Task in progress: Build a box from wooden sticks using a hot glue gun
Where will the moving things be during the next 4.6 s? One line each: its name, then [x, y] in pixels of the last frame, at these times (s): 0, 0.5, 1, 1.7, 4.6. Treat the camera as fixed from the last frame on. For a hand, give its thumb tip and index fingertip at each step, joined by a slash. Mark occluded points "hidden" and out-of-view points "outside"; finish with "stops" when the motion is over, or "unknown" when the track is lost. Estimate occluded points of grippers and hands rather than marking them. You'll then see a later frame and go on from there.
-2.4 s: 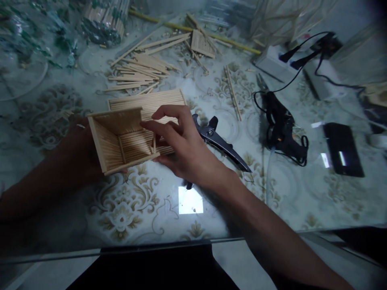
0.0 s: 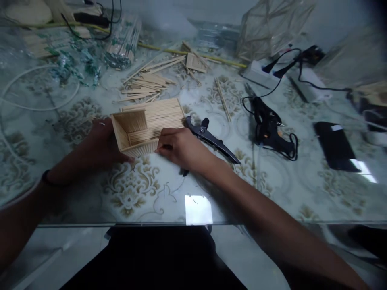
wooden stick box: [144, 127] [144, 128] [147, 129] [148, 131] [148, 152]
black hot glue gun: [272, 133] [272, 133] [272, 133] [272, 133] [176, 162]
right hand: [155, 148]/[156, 156] [155, 148]/[155, 156] [156, 149]/[156, 154] [169, 169]/[173, 174] [176, 160]/[178, 162]

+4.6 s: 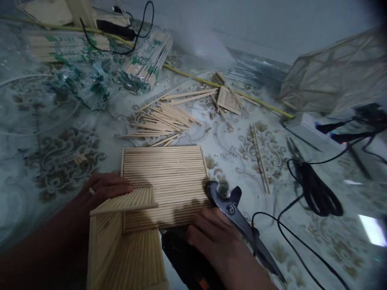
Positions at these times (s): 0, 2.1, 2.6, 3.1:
wooden stick box: [148, 209] [119, 205] [131, 260] [135, 249]

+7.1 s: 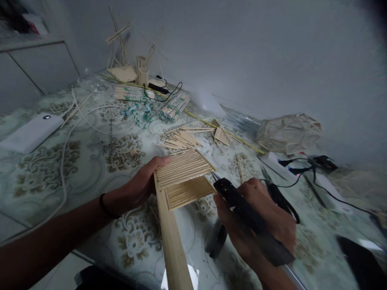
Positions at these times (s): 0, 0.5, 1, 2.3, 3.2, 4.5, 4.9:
wooden stick box: hidden hidden [155, 145] [182, 165] [187, 171] [189, 173] [190, 174]
black hot glue gun: [248, 217] [250, 217] [238, 178] [234, 184] stops
short wooden stick: [158, 223] [158, 223] [158, 223] [211, 181] [198, 191] [195, 193] [195, 194]
right hand: [217, 195]/[236, 217] [218, 196]/[234, 217] [231, 179]/[238, 179] [200, 186]/[202, 192] [195, 193]/[193, 196] [192, 193]/[189, 196] [192, 194]/[190, 199]

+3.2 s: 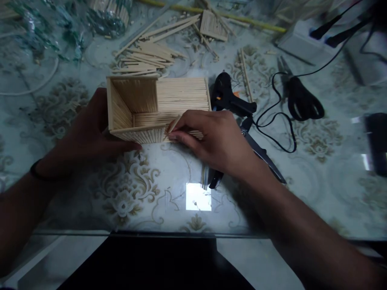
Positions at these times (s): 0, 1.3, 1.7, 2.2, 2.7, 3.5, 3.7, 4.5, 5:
wooden stick box: [154, 107] [155, 107] [156, 107] [158, 107] [147, 96] [152, 112] [155, 116] stops
short wooden stick: [172, 127] [166, 132] [166, 132] [165, 133] [155, 108] [146, 122] [144, 128] hidden [155, 122]
left hand: [141, 157]/[125, 93] [142, 154]/[131, 103] [141, 154]/[131, 103] [142, 153]/[132, 102] [137, 137]/[125, 93] [137, 159]/[127, 108] [140, 160]/[131, 107] [141, 158]/[132, 105] [138, 156]/[130, 104]
right hand: [170, 132]/[169, 137] [166, 134]/[165, 139] [165, 134]/[165, 142] [164, 136]/[165, 143] [171, 129]/[167, 133] [180, 126]/[172, 121] [181, 117]/[169, 121] [175, 112]/[171, 115] [180, 108]/[173, 114]

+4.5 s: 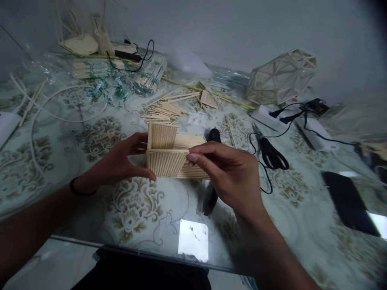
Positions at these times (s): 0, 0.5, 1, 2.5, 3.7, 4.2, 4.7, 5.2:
wooden stick box: [172, 153] [171, 152] [170, 142] [177, 144] [184, 160] [176, 150] [169, 139] [166, 135]
black cutting shears: [210, 200] [210, 200] [210, 200] [210, 200] hidden [231, 183] [244, 183] [259, 186]
short wooden stick: [182, 164] [182, 163] [178, 146] hidden hidden hidden hidden hidden
left hand: [161, 179]/[158, 142] [158, 178]/[156, 142] [153, 163]/[147, 138] [152, 179]/[145, 137] [151, 182]/[153, 147] [148, 172]/[151, 143] [146, 162]/[141, 134] [146, 161]/[132, 127]
right hand: [188, 155]/[187, 157] [191, 153]/[187, 156] [182, 165]/[179, 167] [194, 172]/[192, 169] [195, 181]/[186, 177] [238, 191]/[238, 184] [255, 194]/[257, 186] [193, 176]/[186, 166]

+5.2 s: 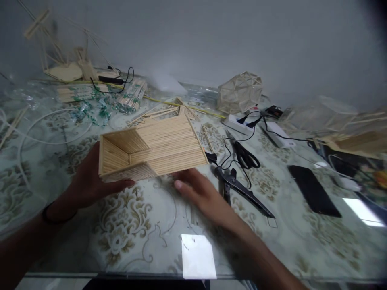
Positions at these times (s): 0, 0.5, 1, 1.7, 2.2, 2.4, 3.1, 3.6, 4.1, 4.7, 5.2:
wooden stick box: [148, 149] [156, 162] [162, 174] [142, 143] [148, 156] [141, 159] [145, 158] [146, 160] [144, 157] [133, 150] [155, 191]
left hand: [131, 176]/[116, 145] [135, 186]/[133, 157] [145, 199]/[143, 171] [131, 167]/[116, 145] [145, 191]/[126, 169] [147, 191]/[125, 174] [129, 175]/[135, 156] [134, 180]/[142, 157] [132, 179]/[141, 158] [125, 175]/[131, 155] [137, 215]/[151, 197]
right hand: [173, 185]/[169, 176] [196, 158]/[194, 159] [172, 168]/[168, 173] [212, 150]/[213, 171] [155, 201]/[159, 172] [145, 199]/[155, 172] [155, 187]/[158, 165] [156, 201]/[147, 200] [136, 212]/[128, 215] [261, 180]/[259, 180] [297, 186]/[291, 190]

